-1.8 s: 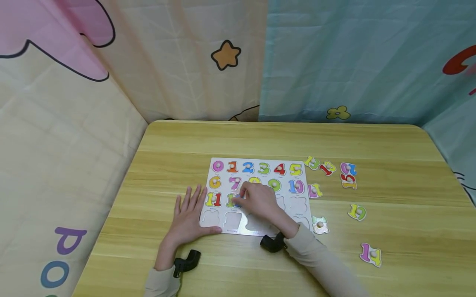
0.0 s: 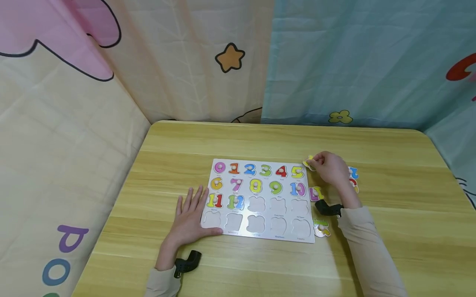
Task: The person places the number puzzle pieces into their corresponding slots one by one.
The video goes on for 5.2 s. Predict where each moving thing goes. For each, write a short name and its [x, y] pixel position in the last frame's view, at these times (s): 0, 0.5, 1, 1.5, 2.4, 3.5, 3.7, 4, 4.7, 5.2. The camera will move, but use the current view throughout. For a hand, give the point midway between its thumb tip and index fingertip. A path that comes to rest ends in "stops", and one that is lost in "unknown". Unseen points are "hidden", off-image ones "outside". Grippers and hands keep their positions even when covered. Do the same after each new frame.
yellow and green number 13 piece: [309, 163] [271, 188] [255, 202] stops
purple and yellow number 14 piece: [373, 259] [373, 259] [373, 259] [373, 259] [373, 259] [373, 259] [373, 259] [369, 258] [371, 256] [352, 238]
right hand: [311, 163] [271, 189] [254, 205] [252, 206] [266, 200] [372, 223] [373, 242] [370, 257] [372, 258] [351, 239]

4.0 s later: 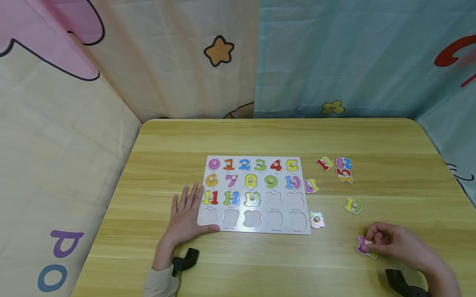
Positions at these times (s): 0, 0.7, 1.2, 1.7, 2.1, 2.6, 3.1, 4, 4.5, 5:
purple and yellow number 14 piece: [365, 247] [366, 244] [348, 228] [286, 203] [273, 199] stops
right hand: [366, 245] [368, 246] [347, 229] [288, 206] [272, 203] [272, 203] [271, 203] [329, 175] [344, 175] [345, 176]

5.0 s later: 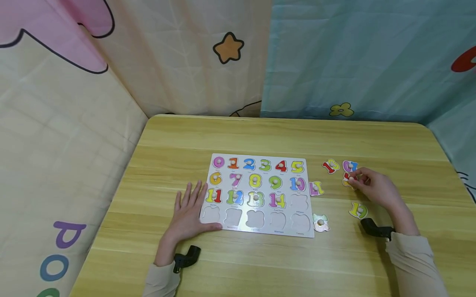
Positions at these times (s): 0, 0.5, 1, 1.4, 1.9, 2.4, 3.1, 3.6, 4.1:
orange and red number 15 piece: [348, 178] [335, 188] [298, 202] stops
right hand: [351, 180] [337, 189] [303, 205] [300, 204] [300, 205] [300, 205] [344, 190] [360, 206] [322, 224]

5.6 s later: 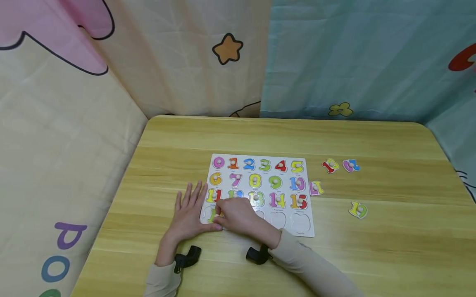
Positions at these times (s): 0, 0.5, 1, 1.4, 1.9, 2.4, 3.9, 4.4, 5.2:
yellow and pink number 17 piece: [316, 188] [316, 188] [316, 188] [316, 188] [316, 188] hidden [315, 183] [261, 208] [232, 217]
right hand: [214, 220] [209, 218] [210, 220] [210, 219] [212, 217] [278, 183] [318, 184] [262, 208] [230, 219]

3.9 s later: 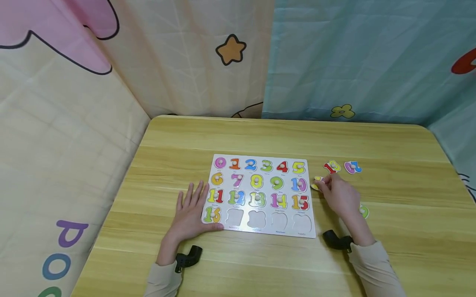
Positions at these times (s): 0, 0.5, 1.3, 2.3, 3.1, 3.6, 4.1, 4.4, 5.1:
yellow and pink number 17 piece: [317, 184] [263, 208] [233, 217] stops
red and yellow number 18 piece: [332, 167] [332, 167] [332, 167] [332, 167] [332, 167] [332, 167] [332, 168] [331, 169] [290, 193]
right hand: [320, 185] [263, 208] [231, 219] [231, 219] [232, 221] [278, 183] [335, 165] [334, 168] [292, 195]

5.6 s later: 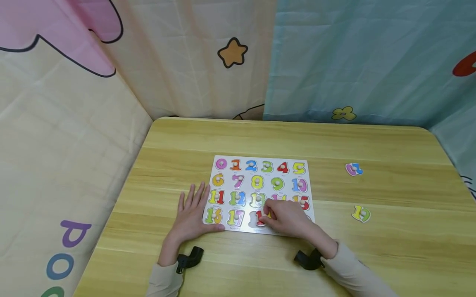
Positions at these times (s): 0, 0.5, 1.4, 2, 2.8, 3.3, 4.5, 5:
yellow and green number 19 piece: [361, 214] [361, 214] [361, 214] [361, 214] [359, 213] [321, 210] [278, 221] [280, 222]
right hand: [262, 220] [256, 222] [263, 222] [351, 206] [362, 214] [323, 211] [277, 226] [299, 200]

